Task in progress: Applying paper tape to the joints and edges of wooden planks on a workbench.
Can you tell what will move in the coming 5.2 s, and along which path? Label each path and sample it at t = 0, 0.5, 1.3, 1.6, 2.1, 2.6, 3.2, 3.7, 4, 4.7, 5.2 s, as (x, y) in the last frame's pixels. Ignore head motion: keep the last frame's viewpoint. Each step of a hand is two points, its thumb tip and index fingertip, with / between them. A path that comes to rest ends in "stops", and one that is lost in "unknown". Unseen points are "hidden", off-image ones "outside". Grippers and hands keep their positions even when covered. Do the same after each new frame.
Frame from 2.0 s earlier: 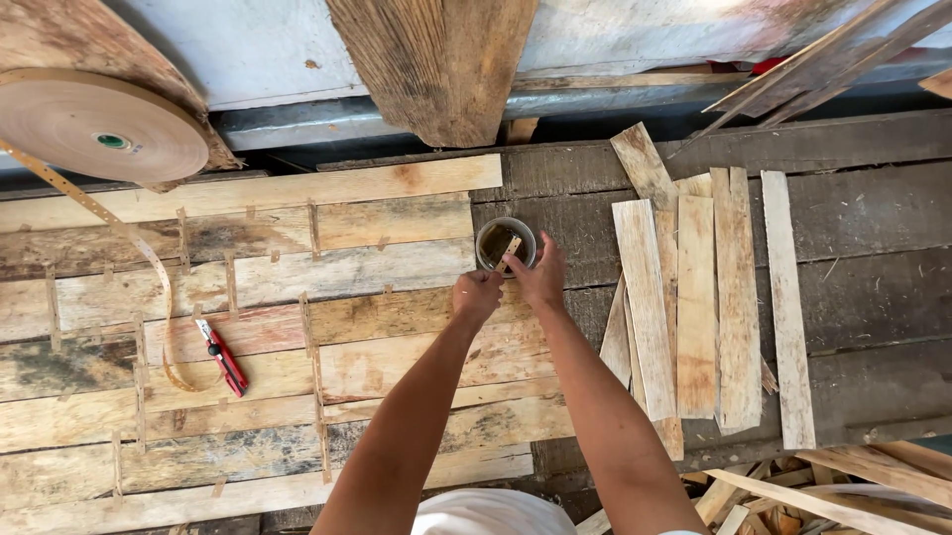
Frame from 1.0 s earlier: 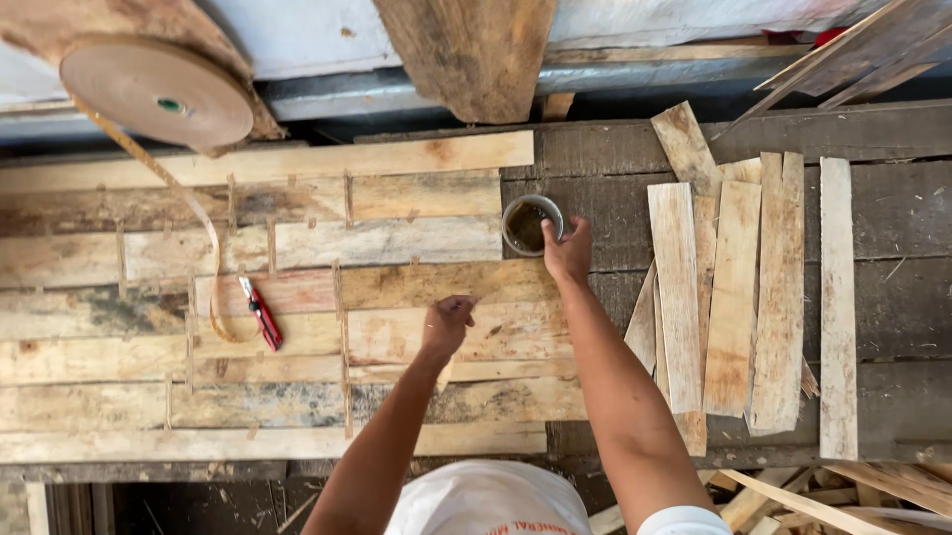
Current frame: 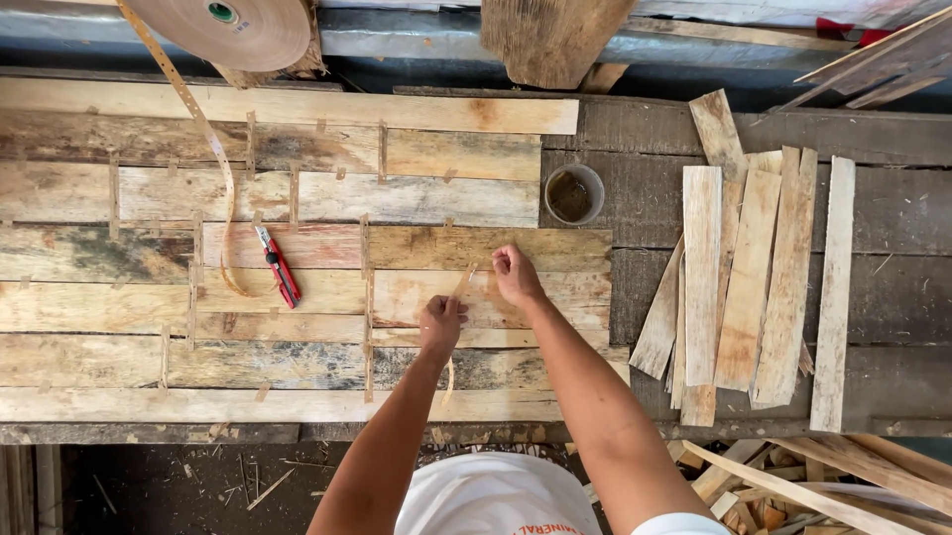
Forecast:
short strip of brown paper tape: (461, 287) (465, 284) (467, 285) (467, 286) (468, 285) (464, 287) (471, 288) (475, 286) (448, 278) (444, 271) (434, 269)
left hand: (454, 295)/(460, 304) (460, 295)/(465, 306) (463, 295)/(467, 307) (463, 295)/(467, 307) (463, 295)/(467, 305) (461, 293)/(465, 304) (475, 295)/(469, 303) (483, 298)/(479, 305) (445, 278)/(441, 282) (440, 273)/(437, 263) (440, 275)/(436, 261)
right hand: (494, 259)/(496, 257) (479, 260)/(489, 260) (474, 260)/(491, 262) (474, 260)/(491, 262) (474, 260)/(493, 261) (468, 269)/(492, 259) (463, 272)/(488, 258) (465, 271)/(489, 258) (475, 260)/(493, 254) (474, 266)/(499, 262) (476, 254)/(500, 255)

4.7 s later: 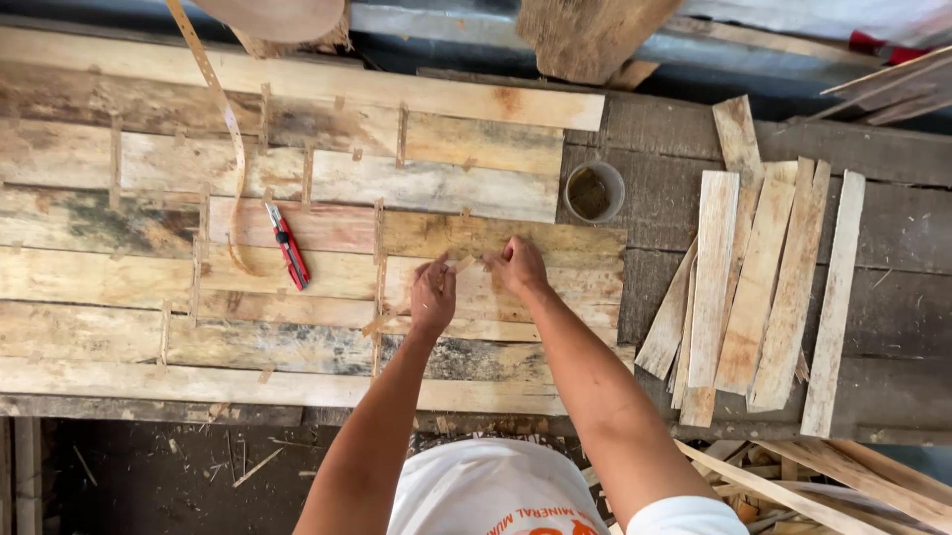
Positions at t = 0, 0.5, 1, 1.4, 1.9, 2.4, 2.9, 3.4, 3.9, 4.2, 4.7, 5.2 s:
short strip of brown paper tape: (454, 267) (445, 265) (445, 287) (410, 364) (407, 373) (465, 319) (503, 313) (547, 275) (576, 209) (575, 205) (575, 202) (562, 229)
left hand: (451, 270)/(447, 259) (451, 272)/(447, 257) (443, 286)/(438, 293) (458, 334)/(458, 331) (460, 330)/(460, 327) (462, 322)/(462, 323) (491, 320)/(491, 319) (535, 287)/(532, 292) (564, 221)/(557, 235) (565, 215)/(559, 231) (567, 211)/(560, 230) (548, 236)/(543, 244)
right hand: (484, 264)/(509, 262) (486, 252)/(511, 255) (493, 259)/(505, 256) (489, 339)/(494, 329) (493, 343)/(494, 333) (497, 335)/(499, 326) (517, 313)/(520, 313) (561, 270)/(568, 257) (593, 211)/(621, 194) (579, 200)/(610, 185) (566, 205)/(608, 184) (593, 195)/(612, 197)

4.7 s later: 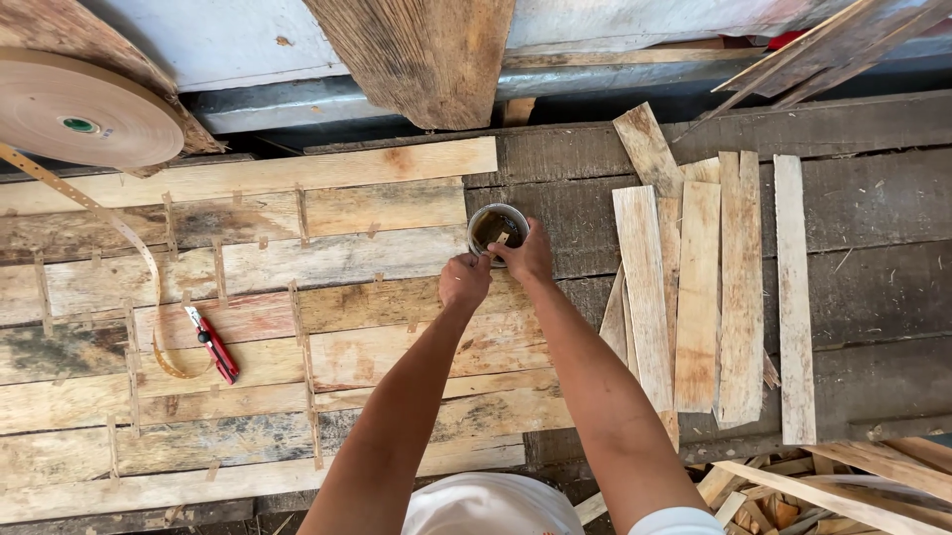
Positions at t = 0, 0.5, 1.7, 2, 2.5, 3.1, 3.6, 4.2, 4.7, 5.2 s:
short strip of brown paper tape: (497, 244) (482, 275) (423, 406) stops
left hand: (487, 255)/(486, 274) (468, 285)/(468, 293) (418, 422)/(419, 424) (418, 422)/(417, 423) (405, 421)/(406, 387) (404, 421)/(407, 390) (404, 422)/(408, 390) (405, 423)/(409, 392) (405, 420)/(409, 391) (417, 424)/(409, 408)
right hand: (489, 247)/(531, 219) (512, 234)/(536, 231) (436, 388)/(440, 387) (432, 387)/(436, 386) (430, 390)/(434, 386) (425, 387)/(432, 384) (424, 388)/(430, 385) (424, 381)/(442, 377) (420, 386)/(440, 379) (417, 388)/(440, 378)

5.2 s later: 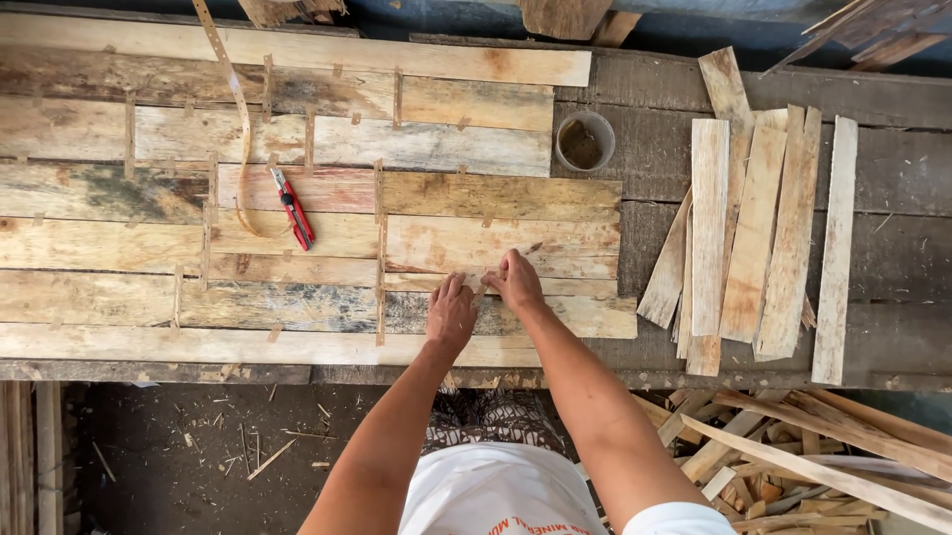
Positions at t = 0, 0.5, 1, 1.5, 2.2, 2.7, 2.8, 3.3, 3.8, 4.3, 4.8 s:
short strip of brown paper tape: (479, 293) (478, 294) (472, 311) (476, 302) (476, 301) (468, 317) (467, 317) (479, 300) stops
left hand: (477, 309)/(470, 294) (479, 322)/(460, 308) (466, 354)/(440, 331) (470, 339)/(456, 329) (471, 352)/(446, 327) (455, 374)/(435, 338) (447, 365)/(435, 336) (483, 321)/(464, 312) (485, 314)/(482, 322) stops

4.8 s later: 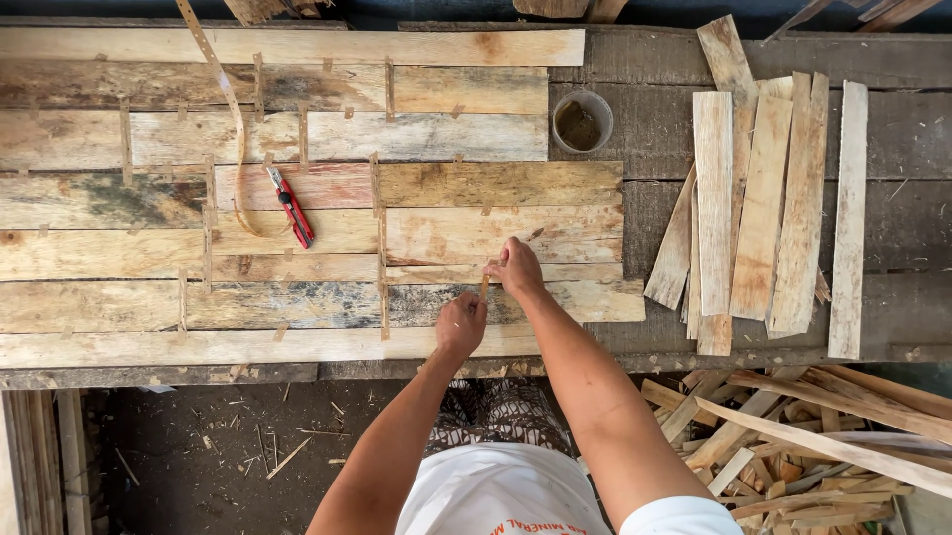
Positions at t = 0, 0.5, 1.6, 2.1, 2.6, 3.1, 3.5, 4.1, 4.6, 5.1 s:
short strip of brown paper tape: (483, 288) (490, 289) (464, 267) (465, 260) (464, 261) (462, 260) (450, 252) (438, 240) (434, 240) (425, 231)
left hand: (483, 303)/(478, 309) (489, 312)/(490, 306) (457, 276)/(451, 258) (457, 271)/(451, 256) (457, 271)/(451, 256) (454, 271)/(453, 259) (444, 262)/(447, 258) (433, 254)/(439, 259) (431, 251)/(434, 259) (424, 240)/(429, 249)
right hand: (481, 270)/(505, 257) (481, 270)/(505, 259) (485, 272)/(505, 260) (480, 264)/(505, 255) (480, 263)/(507, 257) (485, 247)/(503, 250) (465, 217)/(474, 194) (467, 223)/(474, 199) (479, 205)/(485, 181) (455, 238)/(455, 209)

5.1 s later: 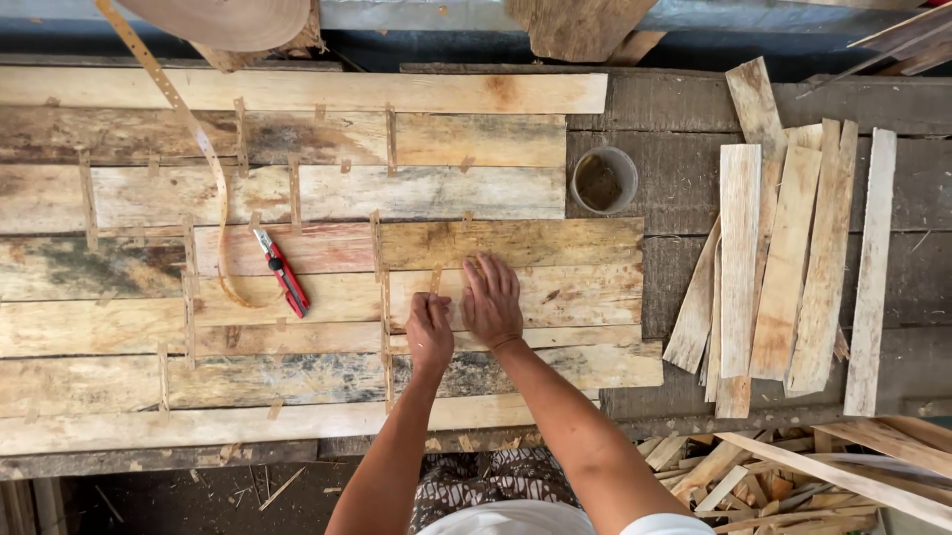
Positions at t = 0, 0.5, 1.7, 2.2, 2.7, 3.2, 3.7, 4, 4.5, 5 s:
short strip of brown paper tape: (434, 284) (431, 262) (430, 273) (430, 266) (429, 268) (436, 271) (549, 259) (571, 259) (590, 195) (587, 195)
left hand: (434, 295)/(438, 302) (431, 279)/(436, 289) (429, 284)/(433, 291) (431, 283)/(435, 290) (433, 287)/(437, 289) (437, 287)/(437, 287) (536, 275)/(533, 278) (572, 260)/(563, 268) (577, 215)/(567, 230) (582, 214)/(567, 233)
right hand: (468, 292)/(468, 261) (493, 264)/(498, 235) (483, 232)/(483, 198) (466, 300)/(469, 269) (466, 300)/(468, 268) (474, 300)/(475, 270) (543, 263)/(541, 263) (589, 237)/(586, 237) (593, 196)/(631, 174) (583, 196)/(617, 182)

